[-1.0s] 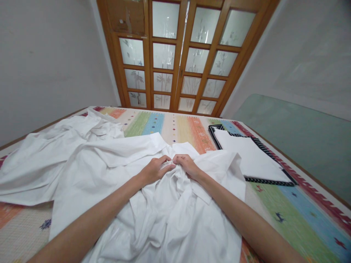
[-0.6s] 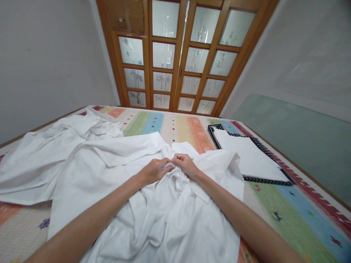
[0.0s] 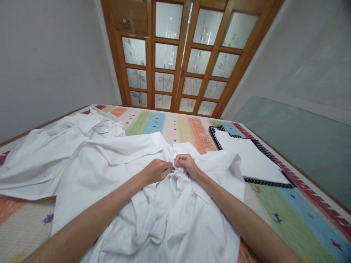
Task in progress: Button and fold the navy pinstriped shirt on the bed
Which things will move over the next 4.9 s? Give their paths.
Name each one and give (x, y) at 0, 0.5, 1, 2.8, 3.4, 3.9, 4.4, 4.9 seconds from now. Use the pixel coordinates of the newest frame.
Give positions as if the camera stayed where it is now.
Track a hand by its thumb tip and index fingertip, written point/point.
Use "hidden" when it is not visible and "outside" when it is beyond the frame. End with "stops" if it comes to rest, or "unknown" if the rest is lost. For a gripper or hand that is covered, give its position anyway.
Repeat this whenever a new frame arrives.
white shirt: (160, 194) (160, 193) (160, 193) (97, 178) (76, 153) (62, 148) (75, 148) (83, 148)
left hand: (171, 169)/(168, 174) (171, 166)/(172, 163) (171, 163)/(167, 165) (112, 184)/(123, 150) (41, 157)/(58, 151) (126, 148)/(132, 137) unknown
right hand: (177, 164)/(177, 166) (175, 162)/(175, 164) (176, 162)/(177, 165) (136, 203)/(117, 178) (134, 154)/(134, 147) (187, 162)/(184, 154) (222, 158)/(224, 150) (222, 158)/(224, 150)

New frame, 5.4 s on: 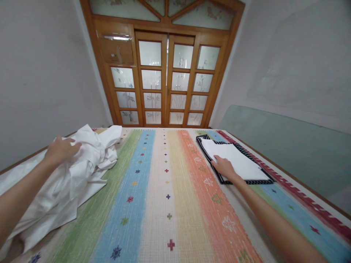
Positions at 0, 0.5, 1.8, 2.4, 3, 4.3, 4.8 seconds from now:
white shirt: (74, 175) (32, 194) stops
white shirt: (236, 161) (235, 162) (166, 225) (165, 215) (176, 145) (180, 160) (178, 174)
left hand: (81, 143)/(76, 143) (145, 192)/(147, 179) (149, 189)/(147, 170) (138, 177)/(138, 183) (104, 150)/(109, 145) (130, 186)/(134, 176) (126, 174)/(120, 170)

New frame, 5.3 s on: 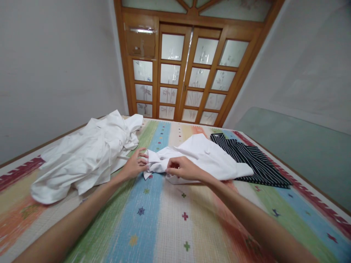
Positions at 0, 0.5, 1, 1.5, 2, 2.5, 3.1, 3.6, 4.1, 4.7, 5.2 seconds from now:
white shirt: (200, 159) (200, 159) (201, 159) (200, 160) (201, 159) (191, 163) (196, 168) (199, 163) (198, 166) (196, 168) (183, 164)
left hand: (151, 168)/(147, 151) (155, 162)/(147, 156) (160, 166)/(157, 163) (162, 165)/(164, 164) (162, 168)/(167, 169) (137, 145)/(137, 150) (174, 159)/(174, 161) (169, 161)/(172, 165) (167, 165)/(170, 170) (169, 168)/(171, 171) (147, 149)/(147, 151)
right hand: (167, 170)/(169, 173) (152, 162)/(157, 166) (162, 164)/(164, 167) (163, 166)/(165, 171) (166, 164)/(166, 168) (195, 140)/(197, 146) (182, 147)/(182, 152) (171, 160)/(173, 166) (169, 163)/(171, 169) (177, 164)/(178, 166) (200, 133)/(201, 138)

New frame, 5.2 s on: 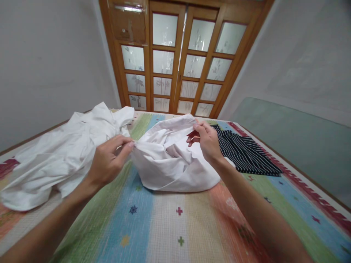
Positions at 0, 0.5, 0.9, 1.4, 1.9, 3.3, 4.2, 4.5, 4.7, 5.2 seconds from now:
white shirt: (175, 161) (178, 172) (178, 169) (177, 170) (176, 172) (156, 183) (158, 176) (159, 177) (157, 177) (169, 169)
left hand: (133, 146)/(134, 148) (149, 172)/(154, 167) (150, 171)/(158, 160) (153, 169)/(153, 175) (156, 178)/(163, 182) (152, 164)/(154, 166) (137, 153)/(140, 151) (128, 145)/(131, 144) (123, 144)/(125, 143) (127, 148)/(130, 139)
right hand: (193, 125)/(195, 131) (155, 164)/(157, 164) (152, 168)/(155, 175) (154, 167)/(158, 171) (160, 168)/(161, 171) (153, 161)/(158, 169) (181, 133)/(184, 139) (172, 138)/(172, 143) (163, 179)/(169, 182) unknown

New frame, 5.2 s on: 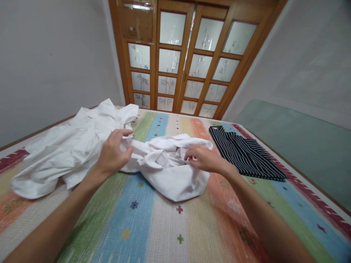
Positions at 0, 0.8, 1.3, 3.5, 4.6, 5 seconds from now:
white shirt: (171, 167) (170, 173) (168, 176) hidden (91, 122) (91, 122)
navy pinstriped shirt: (245, 154) (245, 154) (245, 154) (243, 154) (206, 190) (188, 199)
left hand: (132, 144)/(134, 135) (152, 152)/(154, 154) (151, 153)/(156, 152) unknown

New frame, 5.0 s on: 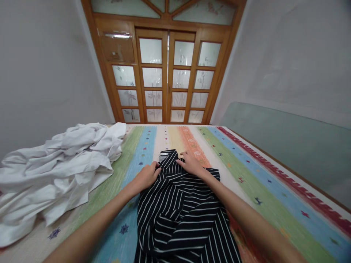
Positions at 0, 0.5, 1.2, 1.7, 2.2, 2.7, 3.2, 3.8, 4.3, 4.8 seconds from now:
navy pinstriped shirt: (181, 212) (170, 209) (161, 197) (161, 194) (164, 199) (169, 192) (168, 197) (176, 193) (174, 143) (174, 175)
left hand: (160, 170)/(159, 169) (147, 176)/(149, 154) (151, 145)/(153, 143) (144, 151)/(151, 145) (153, 153)/(154, 149) (151, 164)/(153, 150) (152, 170)/(156, 165) (135, 161)/(135, 156) (117, 104)/(110, 110) (126, 169)/(122, 163)
right hand: (176, 162)/(178, 159) (159, 163)/(163, 162) (174, 136)/(174, 134) (167, 139)/(167, 142) (171, 141)/(176, 147) (190, 137)/(194, 143) (204, 181)/(206, 181) (218, 163)/(222, 164) (258, 110)/(256, 111) (224, 148)/(224, 147)

